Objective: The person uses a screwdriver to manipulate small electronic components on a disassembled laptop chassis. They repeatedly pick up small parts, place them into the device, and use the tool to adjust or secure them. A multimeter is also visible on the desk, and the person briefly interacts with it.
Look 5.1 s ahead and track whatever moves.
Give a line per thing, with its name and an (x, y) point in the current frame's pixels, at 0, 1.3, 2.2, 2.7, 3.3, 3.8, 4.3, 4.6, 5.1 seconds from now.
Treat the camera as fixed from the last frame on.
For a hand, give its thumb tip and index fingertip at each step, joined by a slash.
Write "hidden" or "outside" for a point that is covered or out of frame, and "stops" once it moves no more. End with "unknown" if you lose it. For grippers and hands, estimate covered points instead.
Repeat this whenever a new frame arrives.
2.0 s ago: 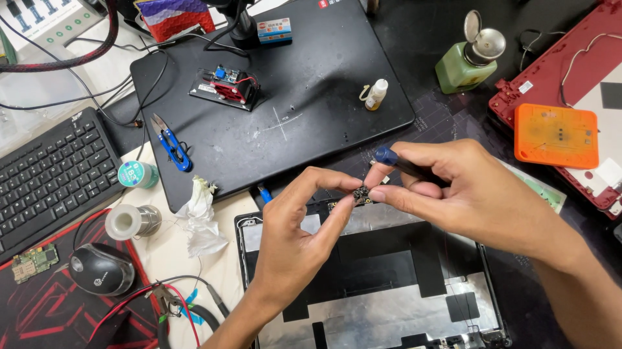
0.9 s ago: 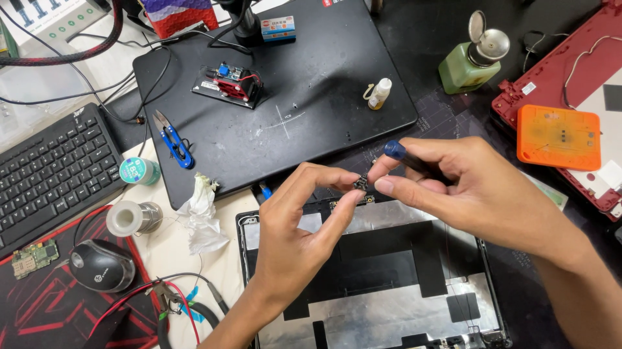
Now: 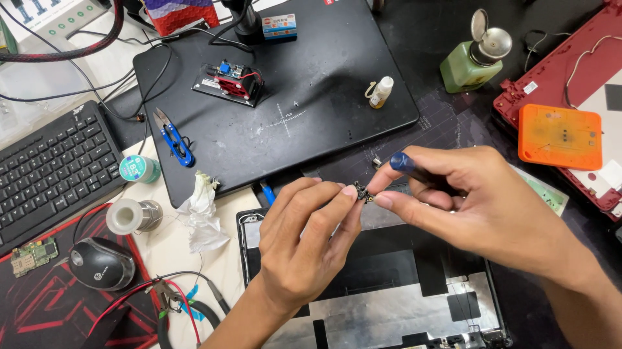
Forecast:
precision screwdriver with black handle and blue cap: (424, 174) (375, 153) (364, 170) (371, 148) (391, 154) (424, 121) (456, 127) (443, 122) (355, 155)
small magnet with a cluster of black screws: (363, 193) (338, 163) (341, 164) (340, 167) (353, 184) stops
left hand: (359, 195)/(345, 189) (340, 174)/(328, 163) (341, 176)/(334, 163) (341, 175)/(334, 167) (353, 181)/(347, 175) (332, 159)/(331, 154) (326, 158)/(322, 154) (321, 157)/(317, 153) (259, 222)/(228, 194)
right hand: (385, 204)/(377, 186) (370, 169)/(375, 157) (360, 181)/(354, 159) (362, 164)/(374, 148) (364, 173)/(361, 178) (412, 148)/(400, 117) (476, 115)/(501, 106) (485, 107)/(493, 98) (370, 144)/(371, 118)

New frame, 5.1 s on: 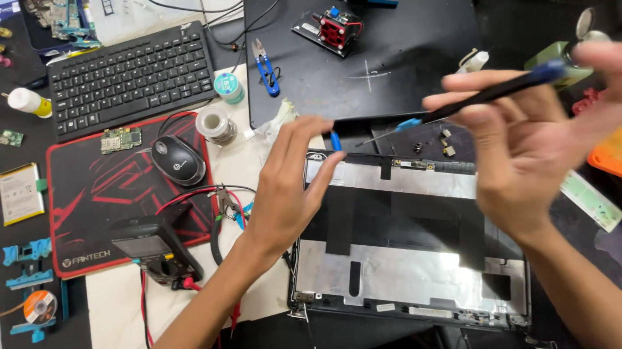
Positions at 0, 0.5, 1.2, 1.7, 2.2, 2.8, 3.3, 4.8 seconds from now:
precision screwdriver with black handle and blue cap: (462, 105) (330, 117) (312, 114) (314, 112) (319, 116) (309, 111) (307, 113) (517, 83)
left hand: (341, 157)/(324, 122) (311, 201)/(304, 173) (311, 200)/(303, 171) (311, 200)/(304, 172) (311, 201)/(304, 172) (312, 200)/(305, 171) (312, 200)/(306, 171) (409, 171)/(413, 144)
right hand: (481, 95)/(492, 71) (341, 122)/(356, 91) (314, 124)/(334, 87) (320, 110)/(335, 81) (321, 112)/(344, 82) (313, 128)/(333, 93) (314, 128)/(329, 96) (570, 71)/(552, 74)

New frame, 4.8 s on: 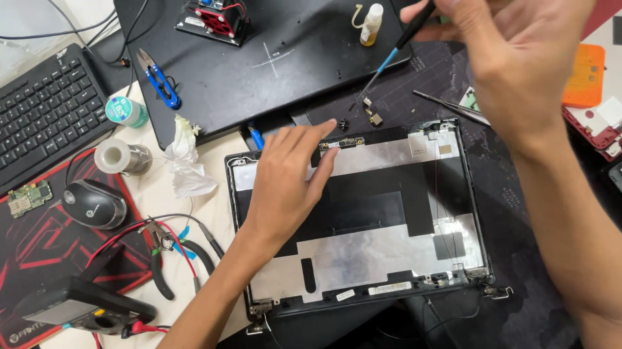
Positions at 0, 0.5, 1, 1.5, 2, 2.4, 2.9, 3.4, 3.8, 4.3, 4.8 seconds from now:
precision screwdriver with black handle and blue cap: (408, 35) (423, 50) (436, 63) (361, 217) (314, 257) (328, 254) (308, 296) (273, 330) (267, 345) (250, 345) (249, 333)
left hand: (334, 153)/(331, 123) (328, 138)/(330, 125) (302, 153)/(310, 150) (238, 250)/(227, 222) (224, 304)/(232, 270) (220, 302)/(237, 265) (236, 315)/(246, 274) (237, 326)/(246, 276) (242, 325)/(247, 276) (263, 326)/(247, 276) (279, 324)/(248, 273)

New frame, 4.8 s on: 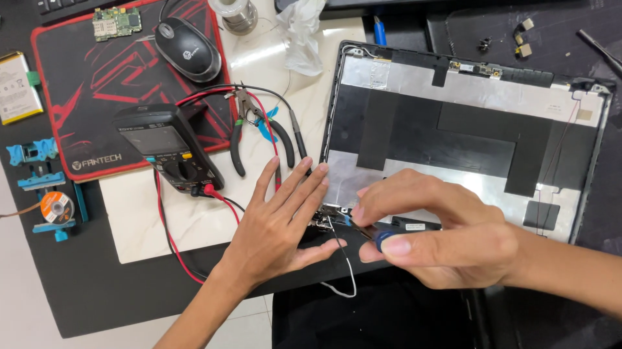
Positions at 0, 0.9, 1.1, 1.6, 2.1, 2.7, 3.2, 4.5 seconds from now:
precision screwdriver with black handle and blue cap: (369, 231) (378, 230) (379, 231) (380, 231) (371, 264) (359, 275) (381, 258) outside
left hand: (340, 242)/(323, 182) (337, 250)/(330, 245) (336, 252)/(331, 246) (331, 255)/(329, 244) (326, 255)/(326, 240) (323, 258)/(327, 246) (317, 246)/(325, 239) (388, 167)/(392, 139)
right hand: (373, 254)/(381, 243) (375, 246)/(384, 231) (378, 244)/(384, 229) (380, 245)/(387, 232) (384, 302)/(399, 307) (377, 306)/(370, 302) (403, 295)/(394, 282) (607, 210)/outside

